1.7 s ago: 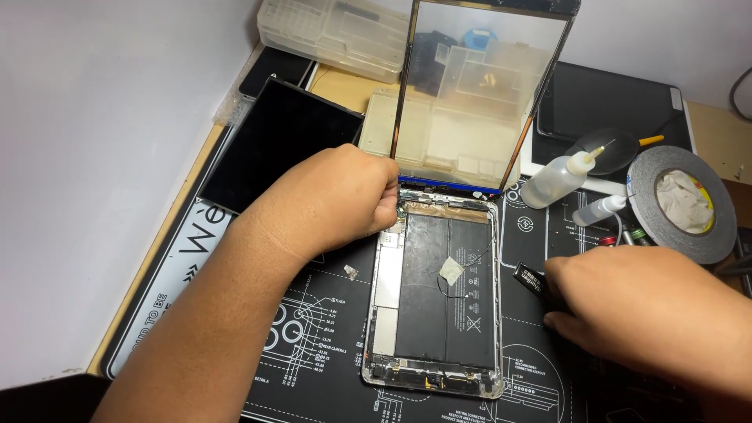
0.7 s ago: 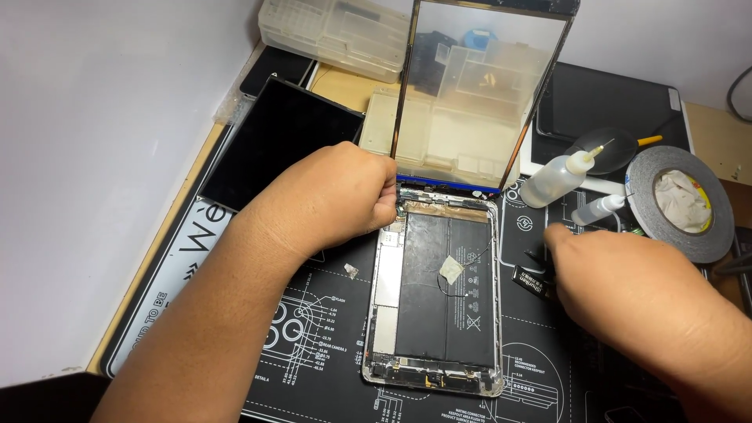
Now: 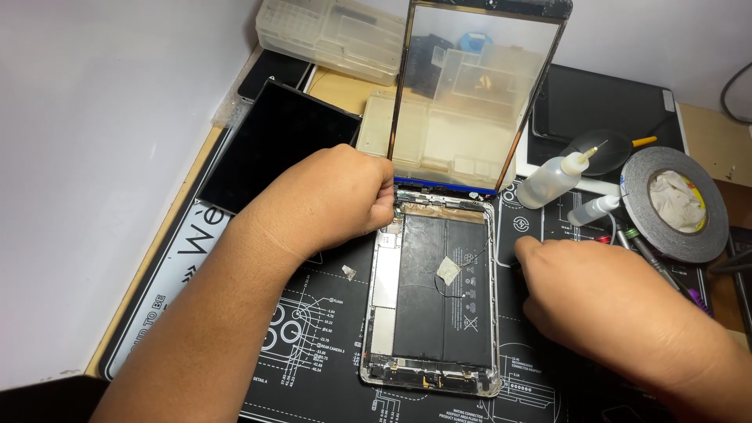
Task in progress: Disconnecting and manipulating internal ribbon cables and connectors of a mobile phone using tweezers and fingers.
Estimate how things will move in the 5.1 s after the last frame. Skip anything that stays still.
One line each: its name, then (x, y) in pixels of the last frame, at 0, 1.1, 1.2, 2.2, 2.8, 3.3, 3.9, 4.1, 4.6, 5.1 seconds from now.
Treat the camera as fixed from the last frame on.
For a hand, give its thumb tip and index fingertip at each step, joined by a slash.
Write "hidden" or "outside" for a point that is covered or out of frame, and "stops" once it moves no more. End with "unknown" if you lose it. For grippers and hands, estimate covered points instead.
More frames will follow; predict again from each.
right hand: (554, 296)/(547, 283) (436, 210)/(430, 200) (435, 212)/(430, 202) (436, 228)/(426, 206) (435, 236)/(420, 211) (437, 240)/(418, 212) (444, 242)/(419, 212) (447, 245)/(420, 212) (447, 244)/(422, 212) (455, 249)/(422, 211)

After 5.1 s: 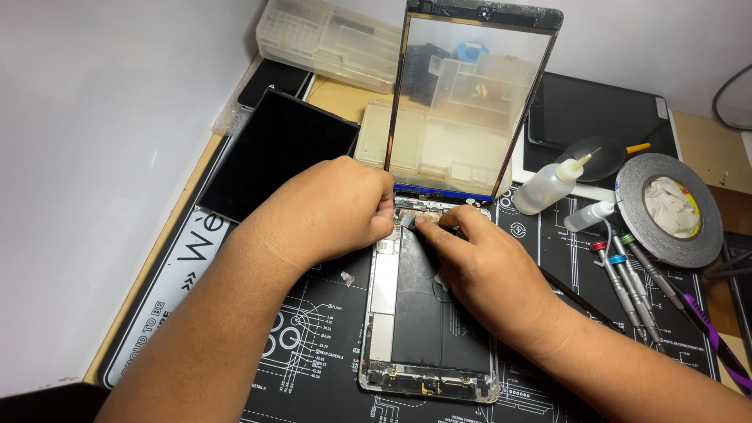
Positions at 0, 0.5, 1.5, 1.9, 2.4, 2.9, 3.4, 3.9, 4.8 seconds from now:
left hand: (377, 212)/(376, 220) (376, 214)/(373, 222) (378, 238)/(396, 239) (378, 235)/(388, 235) (378, 236)/(388, 235) stops
right hand: (452, 255)/(419, 217) (435, 247)/(414, 218) (434, 240)/(415, 218) (433, 233)/(417, 229) (434, 232)/(418, 223) (430, 233)/(415, 226) (428, 233)/(416, 230) (433, 234)/(415, 227) (430, 226)/(412, 227)

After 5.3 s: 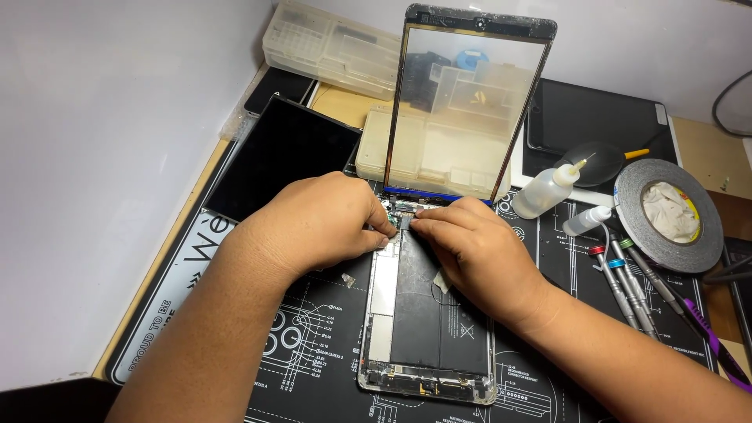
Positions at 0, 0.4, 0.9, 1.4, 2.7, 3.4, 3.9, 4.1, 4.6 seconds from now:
left hand: (380, 235)/(386, 233) (379, 235)/(385, 233) (380, 235)/(387, 234) (380, 235)/(387, 233) (385, 209)/(375, 220) (377, 205)/(364, 224) stops

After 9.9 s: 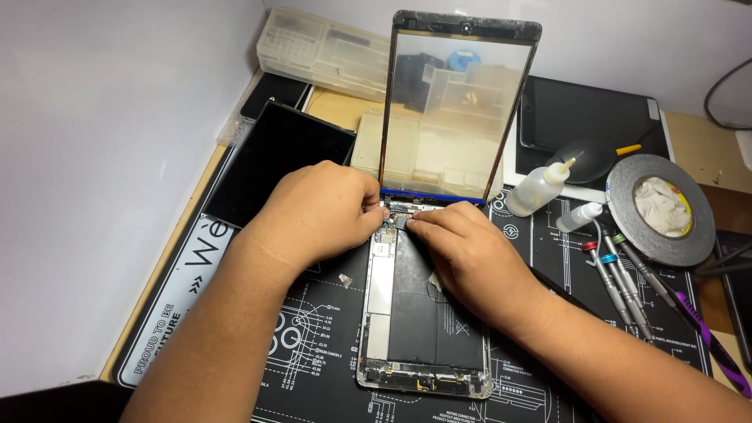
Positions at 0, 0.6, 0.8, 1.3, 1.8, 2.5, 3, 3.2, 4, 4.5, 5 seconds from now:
small black ribbon cable with connector: (401, 221) (401, 223) (400, 225) (399, 232) (400, 229) (398, 236) stops
left hand: (371, 205)/(360, 223) (371, 205)/(361, 219) (372, 206)/(365, 217) (373, 209)/(370, 220) (376, 211)/(373, 218) (377, 213)/(372, 223) (377, 210)/(371, 224) (376, 211)/(371, 223) (379, 236)/(382, 233) (379, 228)/(370, 235) (384, 229)/(369, 235)
right hand: (425, 232)/(408, 228) (423, 233)/(408, 231) (423, 234)/(406, 232) (424, 237)/(407, 235) (426, 235)/(405, 232) (423, 248)/(404, 242) stops

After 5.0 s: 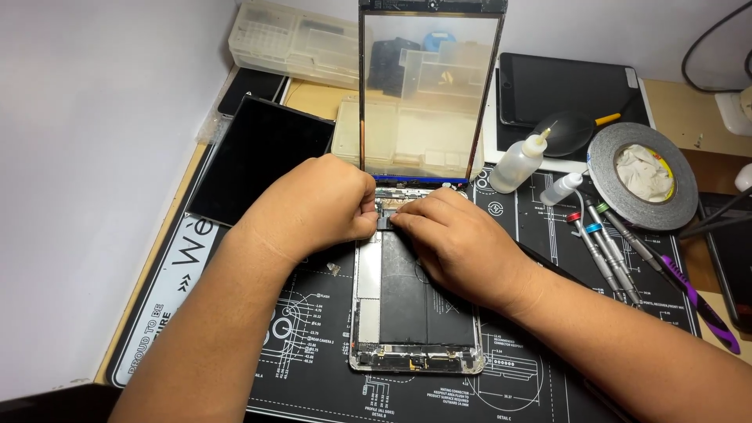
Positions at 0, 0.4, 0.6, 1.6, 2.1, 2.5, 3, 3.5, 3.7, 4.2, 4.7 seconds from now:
left hand: (367, 214)/(354, 221) (367, 207)/(350, 213) (370, 209)/(353, 214) (367, 203)/(359, 207) (363, 219)/(364, 216) (359, 227)/(363, 218) (362, 224)/(363, 222) (367, 226)/(363, 224) (372, 221)/(366, 221) (368, 198)/(360, 210) (357, 191)/(349, 202)
right hand: (409, 227)/(392, 223) (409, 227)/(396, 223) (409, 228)/(398, 224) (410, 227)/(399, 221) (412, 227)/(399, 222) (411, 228)/(399, 223) (411, 227)/(398, 224) (410, 228)/(397, 224) (409, 228)/(396, 224) (416, 218)/(396, 214) (407, 210)/(391, 204)

